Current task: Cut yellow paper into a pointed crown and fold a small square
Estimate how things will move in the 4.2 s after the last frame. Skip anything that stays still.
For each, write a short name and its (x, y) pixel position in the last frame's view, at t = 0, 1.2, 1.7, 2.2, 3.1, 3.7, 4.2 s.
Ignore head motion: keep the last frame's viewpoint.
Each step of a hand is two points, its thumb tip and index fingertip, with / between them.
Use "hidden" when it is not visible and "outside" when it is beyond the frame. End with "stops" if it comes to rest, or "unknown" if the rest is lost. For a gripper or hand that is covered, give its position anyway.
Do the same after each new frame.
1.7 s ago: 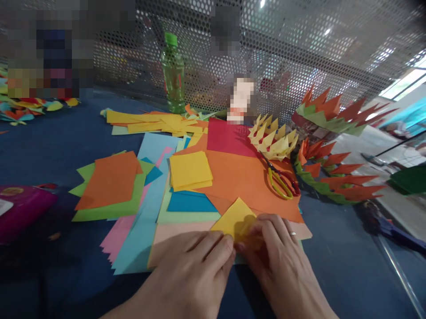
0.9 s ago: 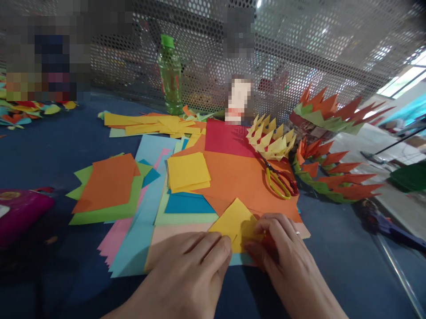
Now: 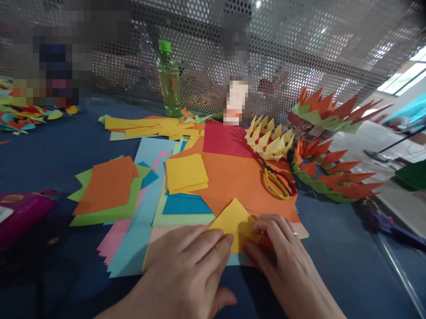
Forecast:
small yellow folded paper square: (236, 225) (243, 226) (242, 230) (244, 236) (242, 232) (242, 229) (242, 227)
left hand: (239, 288)/(237, 252) (246, 316)/(260, 275) (238, 290)/(235, 241) (240, 300)/(240, 256) (234, 286)/(239, 258) (233, 283)/(242, 255) (235, 286)/(244, 254)
right hand: (254, 242)/(254, 236) (273, 239)/(264, 241) (254, 256)/(243, 258) (262, 255)/(255, 251) (258, 253)/(258, 258) (255, 248)/(260, 253) (256, 247)/(261, 254)

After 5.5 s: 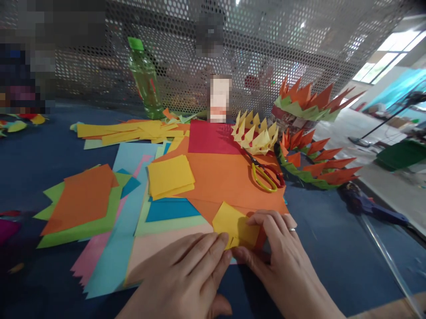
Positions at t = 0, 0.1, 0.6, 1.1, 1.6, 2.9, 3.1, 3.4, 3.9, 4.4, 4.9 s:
small yellow folded paper square: (236, 227) (236, 227) (236, 228) (263, 200) (276, 197) (269, 237) (269, 238) (241, 264) (241, 260) (234, 265) (232, 258)
stack of large colored paper sheets with orange top sheet: (213, 185) (213, 185) (213, 185) (213, 185) (211, 186) (211, 176) (210, 175) (212, 180) stops
left hand: (231, 294)/(231, 257) (232, 296)/(231, 256) (231, 298)/(231, 257) (217, 264)/(227, 241) (237, 284)/(244, 238) (234, 215)/(240, 191) (233, 216)/(237, 188) (221, 251)/(234, 227) outside/(235, 286) outside/(230, 293) (229, 310)/(231, 286)
right hand: (241, 246)/(249, 227) (244, 244)/(250, 227) (257, 230)/(256, 210) (288, 219)/(278, 210) (296, 229)/(286, 208) (303, 260)/(300, 250) (298, 261)/(291, 255) (262, 298)/(242, 294) (251, 303)/(243, 298) (248, 292)/(246, 293) (243, 270)/(250, 278)

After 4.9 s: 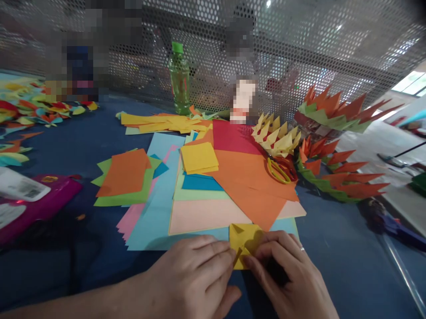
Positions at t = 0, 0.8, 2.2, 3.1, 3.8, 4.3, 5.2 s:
small yellow folded paper square: (244, 245) (244, 243) (247, 245) (252, 246) (251, 246) (252, 251) (246, 264)
left hand: (242, 282)/(243, 266) (240, 278)/(243, 265) (245, 292)/(240, 267) (246, 294)/(243, 273) (243, 286)/(242, 267) (242, 284)/(241, 262) (243, 294)/(244, 271)
right hand: (253, 258)/(259, 266) (253, 256)/(260, 266) (255, 256)/(260, 246) (286, 252)/(274, 240) (283, 256)/(269, 237) (284, 279)/(259, 252) (266, 297)/(254, 293)

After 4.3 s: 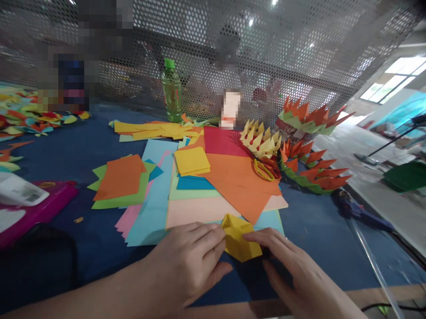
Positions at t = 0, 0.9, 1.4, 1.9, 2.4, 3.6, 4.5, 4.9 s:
small yellow folded paper square: (240, 237) (236, 249) (234, 245) (232, 244) (232, 245) (234, 239) stops
left hand: (232, 263)/(232, 247) (233, 271)/(234, 254) (232, 281)/(234, 273) (232, 285)/(236, 273) (224, 287)/(231, 284) (232, 275)/(244, 269) unknown
right hand: (269, 260)/(246, 237) (253, 274)/(242, 271) (248, 260)/(249, 262) (244, 252)/(247, 255) (245, 251)/(247, 255) (247, 252)/(255, 245) (258, 248)/(255, 239) (257, 248)/(254, 239)

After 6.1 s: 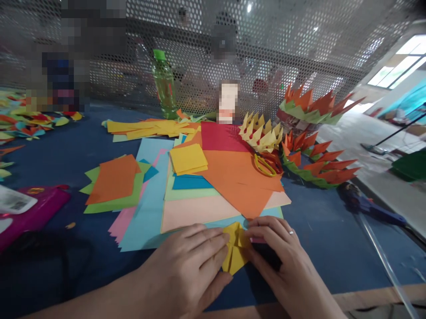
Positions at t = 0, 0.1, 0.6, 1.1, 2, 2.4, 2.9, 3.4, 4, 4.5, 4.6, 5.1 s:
small yellow folded paper square: (235, 246) (235, 247) (236, 249) (234, 242) (228, 233) (228, 233) (228, 232) stops
left hand: (230, 269)/(238, 251) (230, 269)/(239, 252) (230, 271)/(239, 255) (229, 272)/(238, 250) (225, 266)/(229, 256) (228, 274)/(232, 262) (229, 278)/(235, 262) (230, 275)/(233, 261) (227, 276)/(232, 260) (232, 281)/(235, 258) (233, 281)/(235, 259) (235, 283)/(233, 259)
right hand: (254, 246)/(245, 239) (254, 247)/(244, 234) (271, 241)/(238, 225) (259, 238)/(247, 246) (246, 246)/(238, 253) (244, 244)/(234, 249) (247, 246)/(231, 249) (245, 256)/(234, 252) (248, 258)/(233, 252) (247, 256)/(232, 249) (250, 254)/(234, 251) (250, 251)/(235, 250)

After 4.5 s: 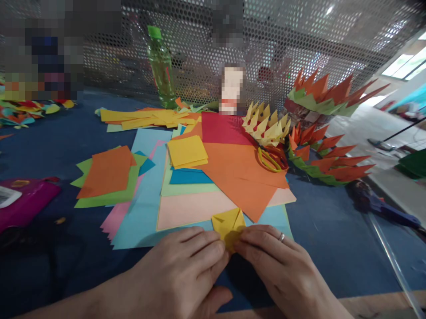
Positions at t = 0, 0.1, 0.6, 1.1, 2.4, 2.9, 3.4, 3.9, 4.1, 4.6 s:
small yellow folded paper square: (230, 229) (230, 229) (231, 229) (231, 232) (233, 236) (234, 232) stops
left hand: (231, 285)/(235, 259) (232, 285)/(235, 260) (235, 288)/(233, 260) (237, 293)/(234, 261) (228, 286)/(229, 263) (227, 276)/(236, 248) (228, 272)/(228, 253) (226, 283)/(232, 258) (225, 285)/(227, 258) (227, 285)/(227, 256)
right hand: (248, 259)/(232, 250) (252, 256)/(234, 251) (252, 253)/(235, 250) (272, 255)/(244, 244) (254, 230)/(246, 237) (251, 247)/(243, 250) (246, 248)/(234, 249) (248, 247)/(237, 252) (247, 249)/(236, 252) (250, 257)/(236, 254)

